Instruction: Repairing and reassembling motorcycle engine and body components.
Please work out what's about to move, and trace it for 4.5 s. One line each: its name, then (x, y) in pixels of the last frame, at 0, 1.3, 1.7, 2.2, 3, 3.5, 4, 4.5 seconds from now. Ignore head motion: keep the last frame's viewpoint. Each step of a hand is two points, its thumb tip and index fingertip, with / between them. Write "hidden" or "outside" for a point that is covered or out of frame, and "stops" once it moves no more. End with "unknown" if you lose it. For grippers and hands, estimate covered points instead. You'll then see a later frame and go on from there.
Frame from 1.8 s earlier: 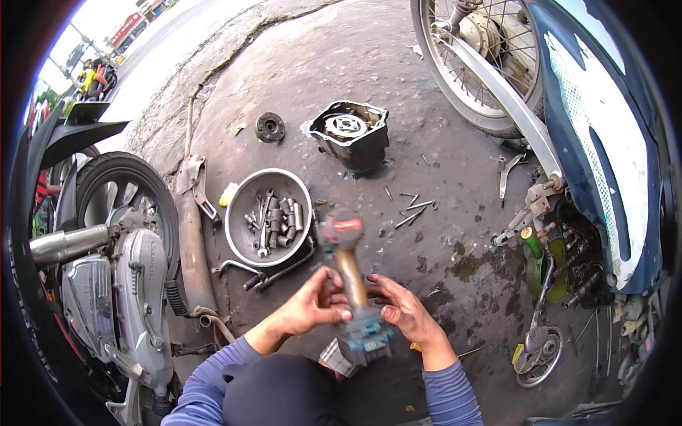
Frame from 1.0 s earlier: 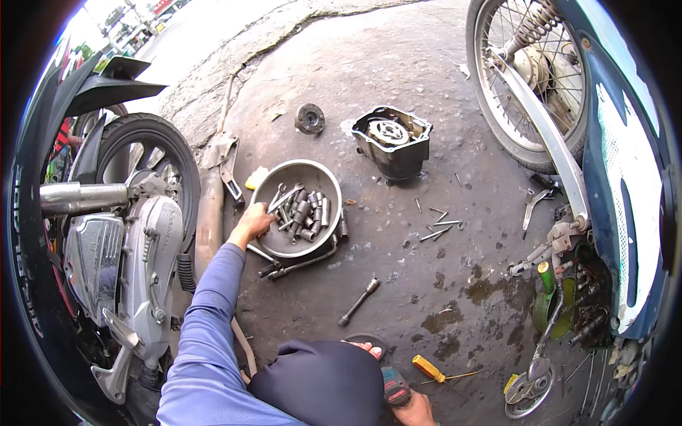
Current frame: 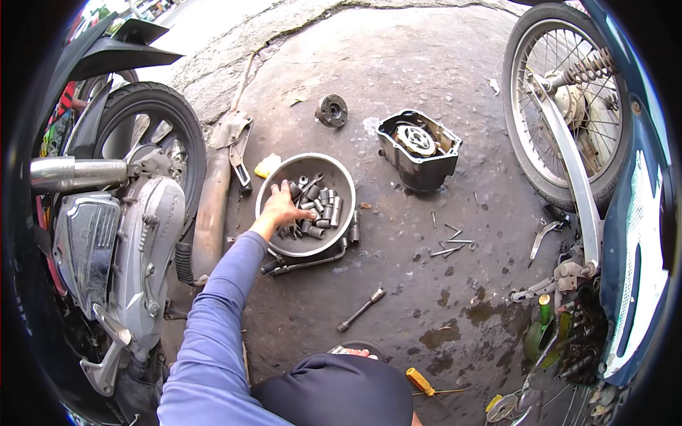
teal cordless impact wrench: hidden (397, 395) (392, 396) (408, 410) (385, 418) (418, 394) (429, 385) (433, 385)
steel socket extension bar: (359, 312) hidden (404, 332) (395, 354) (385, 368) (434, 331) (479, 328) (488, 321)
shiny chrome socket: hidden hidden hidden hidden hidden (475, 298) (519, 317) (523, 290)
left hand: (304, 212)/(281, 182) (377, 272)/(363, 272) (423, 271)/(425, 291) (376, 251)/(374, 253) (320, 196)/(318, 188) (477, 288)/(479, 292) (523, 316)/(521, 315) (533, 287)/(532, 291)
right hand: (381, 408)/(382, 401) (375, 411)/(399, 381) (390, 398)/(405, 373) (381, 420)/(395, 395) (365, 425)/(382, 398) (405, 405)/(426, 382) (420, 395)/(447, 371) (425, 393)/(454, 372)

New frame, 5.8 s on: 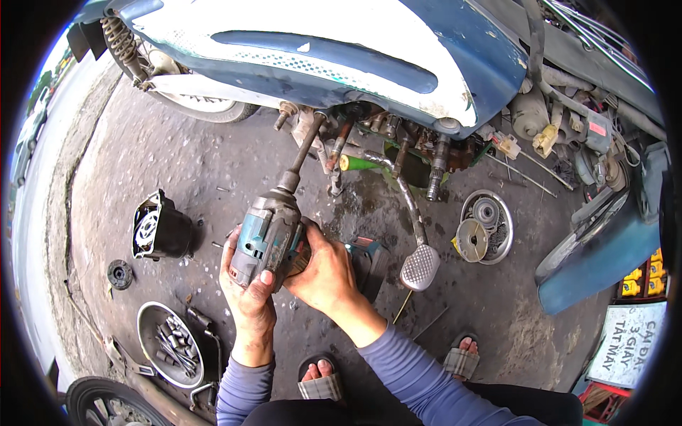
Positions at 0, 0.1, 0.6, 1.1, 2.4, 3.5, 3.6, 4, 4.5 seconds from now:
teal cordless impact wrench: (286, 245) (283, 244) (284, 246) (284, 243) (278, 242) (272, 247) stops
steel socket extension bar: (303, 155) (302, 155) (303, 154) (303, 151) (298, 152) (292, 155) (288, 155) (293, 153) (293, 149)
left hand: (268, 276)/(245, 226) (269, 277)/(243, 227) (273, 276)/(243, 223) (272, 275)/(245, 219) (255, 273)/(238, 219) (300, 274)/(289, 214) (300, 271)/(289, 213) (301, 266)/(291, 218) (303, 268)/(291, 210)
right hand: (281, 259)/(296, 228) (280, 262)/(292, 227) (276, 260)/(289, 217) (275, 257)/(284, 233) (271, 259)/(296, 211) (276, 268)/(294, 217) stops

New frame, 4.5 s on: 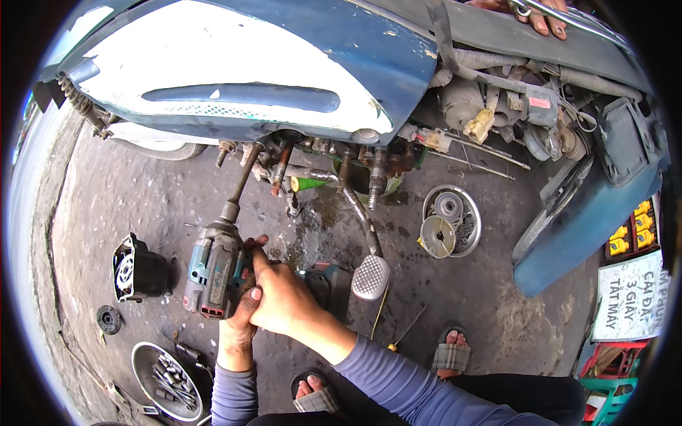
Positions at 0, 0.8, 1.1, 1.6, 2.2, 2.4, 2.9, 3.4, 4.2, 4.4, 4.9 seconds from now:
teal cordless impact wrench: (234, 274) (223, 275) (221, 272) (224, 269) (223, 273) (221, 272) stops
steel socket extension bar: (242, 181) (229, 191) (233, 190) (238, 182) (234, 186) (233, 185) (237, 182) (234, 181) stops
left hand: (264, 292)/(247, 239) (243, 288)/(243, 269) (246, 273)/(252, 264) stops
right hand: (249, 293)/(256, 248) (244, 294)/(247, 267) (246, 276)/(250, 267) (248, 276)/(250, 264) (245, 273)/(251, 266) (244, 271)/(251, 266) (243, 271)/(250, 266) (245, 272)/(248, 267) (239, 274)/(245, 268) (238, 273)/(244, 267) (245, 277)/(249, 266)

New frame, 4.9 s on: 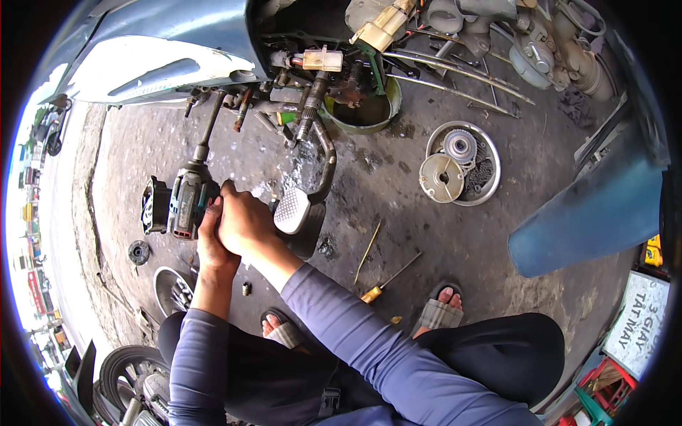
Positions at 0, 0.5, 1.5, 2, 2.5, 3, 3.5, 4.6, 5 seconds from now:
teal cordless impact wrench: (199, 203) (200, 204) (201, 203) (201, 203) (200, 202) (202, 201) (203, 202) (238, 183) (279, 167)
steel socket extension bar: (210, 128) (210, 127) (211, 128) (212, 127) (212, 128) (213, 127) (212, 128) (239, 111) (252, 104)
shiny chrome socket: (221, 96) (220, 95) (220, 95) (222, 94) (221, 95) (222, 94) (221, 95) (241, 85) (237, 89)
left hand: (217, 204)/(226, 193) (216, 205)/(225, 194) (217, 205)/(225, 196) (218, 202)/(225, 193) (218, 201)/(226, 194) (219, 202)/(228, 193) (220, 202)/(228, 193) (245, 254)/(249, 234) (179, 311)/(181, 314)

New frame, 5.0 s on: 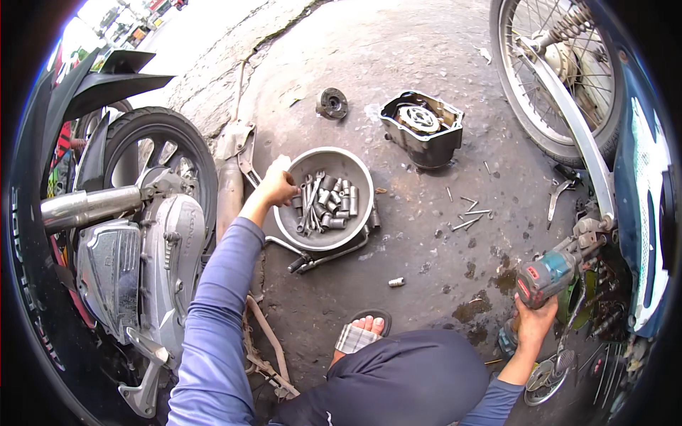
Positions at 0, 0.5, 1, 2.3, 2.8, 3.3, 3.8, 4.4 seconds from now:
teal cordless impact wrench: (543, 283) (556, 287) (518, 259) (520, 258) (530, 262) (534, 263) (533, 256) (532, 258)
steel socket extension bar: (587, 247) (579, 239) (569, 231) (575, 225) (582, 236) (587, 242) (585, 238) (584, 237)
left hand: (301, 189)/(295, 191) (316, 207)/(318, 211) (463, 306)/(461, 307) (526, 238)/(524, 238) (547, 255)/(539, 246) (552, 257)/(542, 251) (556, 252)/(545, 246) (556, 252)/(544, 245)
right hand: (520, 294)/(541, 278) (525, 300)/(548, 285) (506, 292)/(526, 277) (505, 278)/(528, 266) (506, 275)/(527, 266) (515, 272)/(532, 265) (511, 265)/(529, 257) (513, 265)/(529, 259)

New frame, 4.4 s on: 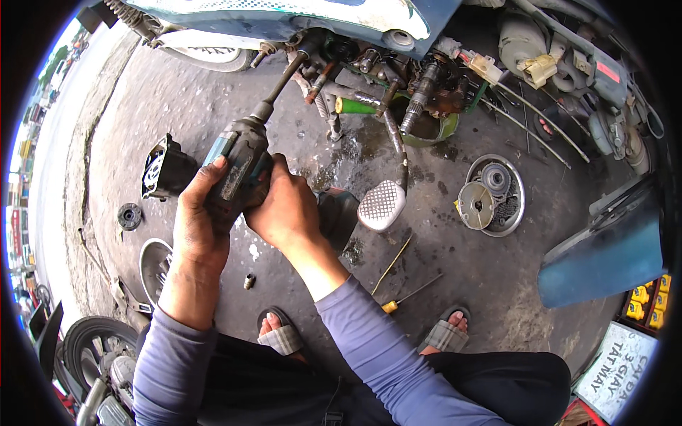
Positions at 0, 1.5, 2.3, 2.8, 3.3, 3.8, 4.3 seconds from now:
teal cordless impact wrench: (245, 175) (243, 175) (240, 175) (240, 173) (237, 180) (273, 207) (321, 270)
steel socket extension bar: (280, 87) (281, 85) (276, 88) (276, 85) (271, 93) (277, 115) (299, 199)
shiny chrome socket: (302, 56) (301, 56) (298, 56) (299, 56) (294, 63) (291, 71) hidden
left hand: (215, 161)/(239, 154) (214, 159)/(235, 156) (208, 161)/(231, 153) (208, 159)/(231, 150) (206, 168)/(228, 157) (230, 95)/(250, 103) (296, 118)/(292, 116)
right hand: (250, 196)/(268, 169) (248, 198)/(269, 170) (247, 199)/(268, 167) (248, 196)/(260, 171) (243, 201)/(258, 180) (299, 224)/(297, 178) (332, 282)/(328, 248)

